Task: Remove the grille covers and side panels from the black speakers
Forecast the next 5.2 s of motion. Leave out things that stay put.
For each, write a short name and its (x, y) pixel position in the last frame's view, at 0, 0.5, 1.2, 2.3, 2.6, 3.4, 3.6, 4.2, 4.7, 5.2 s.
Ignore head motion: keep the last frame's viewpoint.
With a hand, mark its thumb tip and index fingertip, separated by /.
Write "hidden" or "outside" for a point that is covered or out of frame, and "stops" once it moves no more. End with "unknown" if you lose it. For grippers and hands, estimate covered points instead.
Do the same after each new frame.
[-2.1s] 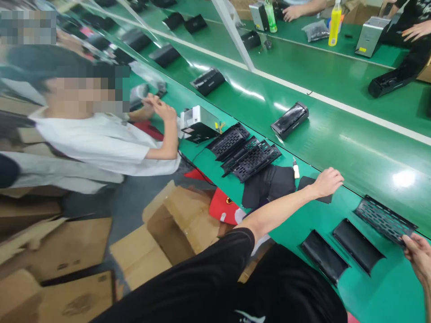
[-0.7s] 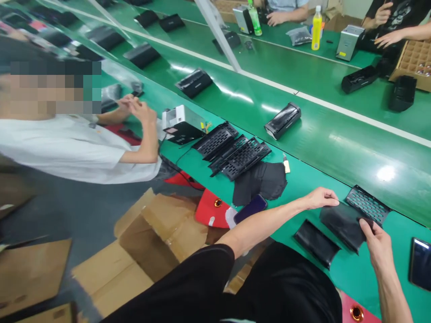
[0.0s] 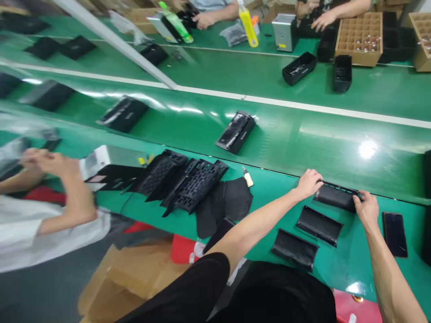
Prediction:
black perforated grille cover: (338, 196) (326, 217) (309, 243) (311, 243) (311, 242) (310, 246) (309, 244) (309, 241) (308, 239) (301, 238)
black mesh cloth sheet: (337, 198) (326, 220) (310, 242) (312, 242) (312, 241) (311, 244) (311, 243) (310, 240) (310, 238) (303, 237)
left hand: (322, 183)/(321, 182) (309, 203)/(307, 192) (287, 230)/(288, 215) (287, 227)/(289, 216) (287, 227)/(289, 217) (281, 235)/(291, 214) (282, 236)/(290, 214) (282, 233)/(290, 212) (282, 230)/(290, 210) (279, 226)/(288, 208)
right hand: (354, 195)/(357, 194) (350, 215)/(357, 214) (333, 244)/(343, 236) (338, 242)/(345, 237) (338, 239)/(346, 236) (339, 241)/(347, 237) (337, 245)/(348, 238) (335, 241)/(344, 237) (336, 242)/(345, 233) unknown

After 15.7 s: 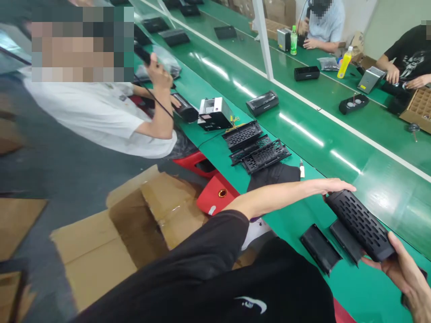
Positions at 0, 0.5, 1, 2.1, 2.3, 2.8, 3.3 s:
black perforated grille cover: (362, 223) (364, 223) (354, 228) (340, 243) (342, 246) (341, 245) (346, 254)
black speaker body: (359, 227) (360, 229) (353, 232) (347, 232) (350, 233) (344, 241) (354, 241)
left hand: (361, 191)/(348, 195) (355, 196)/(342, 204) (344, 198)/(339, 203) (335, 211)/(333, 199) (332, 220)/(334, 198) (335, 215)/(331, 207) (337, 224)/(337, 204)
right hand: (386, 230)/(374, 227) (376, 230)/(366, 236) (377, 233)/(367, 234) (366, 249)/(374, 235) (367, 252)/(378, 235) (365, 242)/(365, 238) (367, 255)/(378, 242)

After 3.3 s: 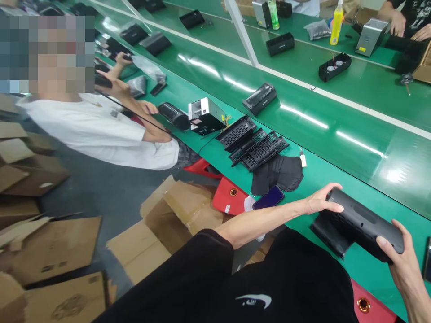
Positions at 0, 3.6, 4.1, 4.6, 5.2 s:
black mesh cloth sheet: hidden hidden (272, 179) (317, 197) (316, 193)
left hand: (343, 211)/(343, 190) (261, 178)/(261, 180) (265, 181)/(266, 183) (312, 193)/(310, 200) (295, 187)/(297, 190)

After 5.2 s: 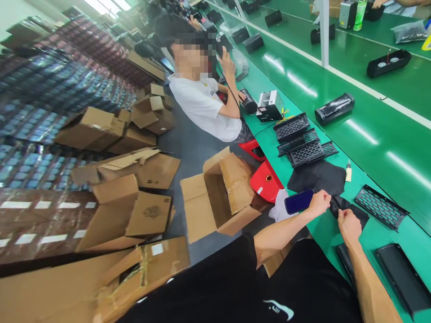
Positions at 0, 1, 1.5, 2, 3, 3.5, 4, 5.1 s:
black perforated grille cover: (380, 207) (380, 207) (380, 207) (379, 208) (394, 246) (392, 259) (392, 261) (390, 254)
black mesh cloth sheet: (349, 212) (421, 270) (384, 244) (374, 210) (387, 249) (387, 258) (387, 260) (384, 253)
black mesh cloth sheet: (340, 208) (350, 213) (351, 207) (351, 207) hidden hidden hidden hidden
left hand: (328, 197)/(330, 200) (363, 216)/(359, 215) (373, 239)/(372, 235) (365, 196)/(364, 192) (378, 219)/(373, 209) (374, 225)/(371, 216) (375, 228)/(372, 217) (369, 221)/(370, 211)
right hand: (339, 209)/(339, 214) outside (428, 260)/(397, 244) (390, 213)/(391, 221) (424, 266)/(427, 270) (420, 283)/(427, 285) (421, 286)/(427, 288) (421, 281)/(424, 282)

